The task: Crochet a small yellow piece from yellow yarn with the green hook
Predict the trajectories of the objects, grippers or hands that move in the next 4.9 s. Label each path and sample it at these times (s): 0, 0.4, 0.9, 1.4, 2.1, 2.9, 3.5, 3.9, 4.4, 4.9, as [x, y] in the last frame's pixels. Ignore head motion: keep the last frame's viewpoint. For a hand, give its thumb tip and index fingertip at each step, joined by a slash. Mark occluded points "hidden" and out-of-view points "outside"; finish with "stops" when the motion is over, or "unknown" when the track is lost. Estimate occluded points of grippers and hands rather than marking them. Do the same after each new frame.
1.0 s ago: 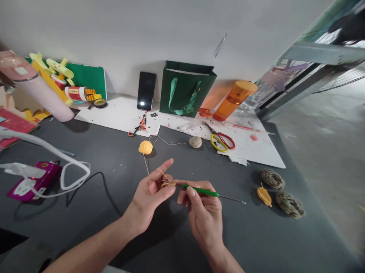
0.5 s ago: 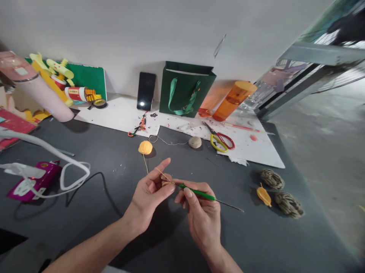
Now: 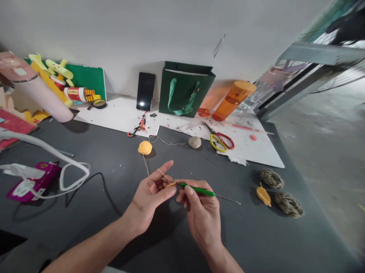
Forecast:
green crochet hook: [198, 190] [197, 191] [199, 190] [201, 189] [197, 196] [198, 192] [202, 184] [206, 182] [208, 182] [210, 183]
left hand: [178, 186]/[172, 162] [177, 183]/[171, 161] [175, 181]/[173, 162] [173, 180]/[171, 162] [174, 182]/[169, 162] [175, 184]/[171, 163] [177, 187]/[176, 166] [177, 188]/[178, 168] [177, 189]/[179, 170] [178, 192]/[183, 173]
right hand: [186, 186]/[183, 185] [185, 186]/[182, 185] [186, 185]/[183, 185] [189, 183]/[185, 185] [183, 189]/[181, 188] [183, 188]/[180, 187] [193, 181]/[189, 182] [198, 180]/[193, 183] [200, 181]/[196, 183] [201, 181]/[197, 185]

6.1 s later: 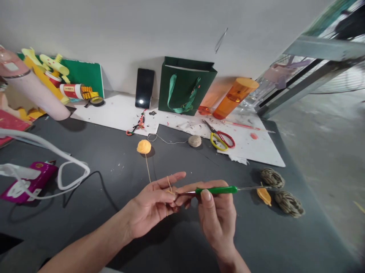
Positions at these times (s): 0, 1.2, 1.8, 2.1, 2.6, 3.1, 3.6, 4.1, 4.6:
green crochet hook: [216, 190] [205, 186] [201, 188] [200, 178] [200, 184] [201, 183] [210, 180] [211, 177] [214, 181]
small yellow crochet piece: [173, 193] [173, 190] [175, 186] [176, 176] [180, 181] [178, 181] [177, 182] stops
left hand: [179, 200]/[186, 177] [182, 196]/[179, 168] [182, 189]/[177, 166] [181, 181]/[174, 154] [184, 183]/[177, 155] [179, 184]/[175, 160] [178, 182]/[177, 163] [177, 182]/[175, 162] [177, 183]/[177, 166]
right hand: [203, 188]/[201, 191] [196, 186]/[192, 185] [186, 187]/[186, 185] [186, 177]/[187, 176] [183, 181]/[186, 181] [188, 181]/[187, 181] [199, 178]/[195, 178] [202, 176]/[198, 179] [203, 179]/[200, 182]

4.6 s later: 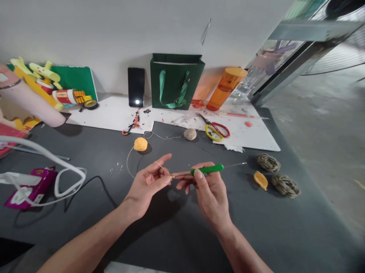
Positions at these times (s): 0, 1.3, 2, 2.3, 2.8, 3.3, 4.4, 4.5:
green crochet hook: [207, 170] [209, 173] [207, 194] [208, 197] [196, 204] [212, 180] [198, 191] [195, 195]
left hand: [173, 175]/[172, 159] [173, 177]/[171, 178] [174, 176]/[172, 164] [175, 176]/[169, 156] [175, 178]/[173, 160] [174, 178]/[174, 161] [175, 179]/[170, 159] [174, 177]/[170, 159]
right hand: [196, 169]/[195, 172] [196, 170]/[196, 175] [187, 186]/[183, 184] [187, 186]/[182, 185] [179, 190]/[173, 188] [198, 178]/[193, 178] [182, 185]/[177, 182] [179, 187]/[174, 185]

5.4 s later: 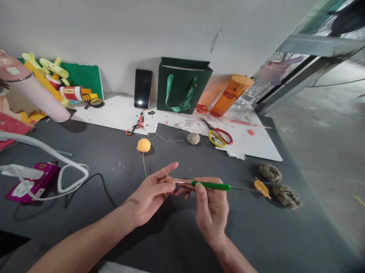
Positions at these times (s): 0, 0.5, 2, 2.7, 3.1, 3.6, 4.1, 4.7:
green crochet hook: [210, 186] [210, 178] [197, 179] [198, 186] [199, 187] [203, 188] [203, 187] [204, 199]
left hand: [178, 185]/[178, 165] [178, 191]/[184, 169] [174, 181]/[175, 161] [173, 180]/[174, 163] [171, 179]/[171, 160] [171, 177]/[175, 162] [177, 183]/[177, 176] [176, 184]/[172, 160]
right hand: [198, 183]/[193, 184] [201, 177]/[197, 179] [179, 184]/[178, 183] [178, 182]/[176, 187] [180, 188]/[181, 179] [186, 184]/[182, 182] [186, 184]/[183, 182] [183, 191]/[179, 187]

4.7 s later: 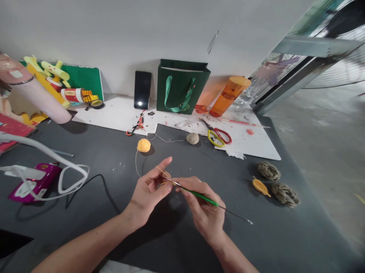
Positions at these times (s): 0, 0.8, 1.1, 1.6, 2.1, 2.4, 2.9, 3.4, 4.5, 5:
green crochet hook: [202, 197] [201, 193] [199, 203] [199, 186] [197, 188] [195, 182] [200, 181] [202, 180] [203, 178] [205, 178]
small yellow crochet piece: [171, 181] [174, 183] [175, 183] [175, 183] [176, 182] [176, 182] [176, 182] [174, 182] [176, 190] [176, 186]
left hand: [175, 183]/[172, 160] [176, 185]/[171, 157] [176, 184]/[166, 155] [176, 185]/[165, 154] [177, 185]/[164, 154] [177, 186]/[167, 155] [175, 183]/[164, 155] [174, 183]/[164, 154] [178, 189]/[173, 158] [177, 185]/[171, 157]
right hand: [182, 190]/[178, 186] [183, 189]/[182, 186] [179, 190]/[178, 186] [185, 184]/[182, 183] [183, 184]/[184, 183] [185, 181]/[185, 179] [190, 181]/[189, 180] [191, 179]/[189, 179] [193, 181]/[189, 185] [195, 181]/[191, 182]

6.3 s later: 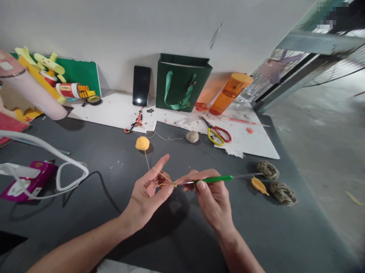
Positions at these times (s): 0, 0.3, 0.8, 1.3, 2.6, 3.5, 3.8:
green crochet hook: [213, 180] [214, 193] [212, 196] [207, 201] [204, 203] [203, 194] [204, 193]
left hand: [174, 184]/[168, 155] [172, 182]/[166, 156] [173, 182]/[167, 157] [173, 184]/[167, 158] [177, 186]/[174, 161] [171, 176]/[171, 158] [172, 177]/[170, 159]
right hand: [198, 180]/[192, 183] [195, 190]/[188, 187] [191, 189]/[186, 187] [186, 190]/[179, 188] [180, 190]/[178, 188] [183, 185]/[175, 183] [184, 185]/[176, 180]

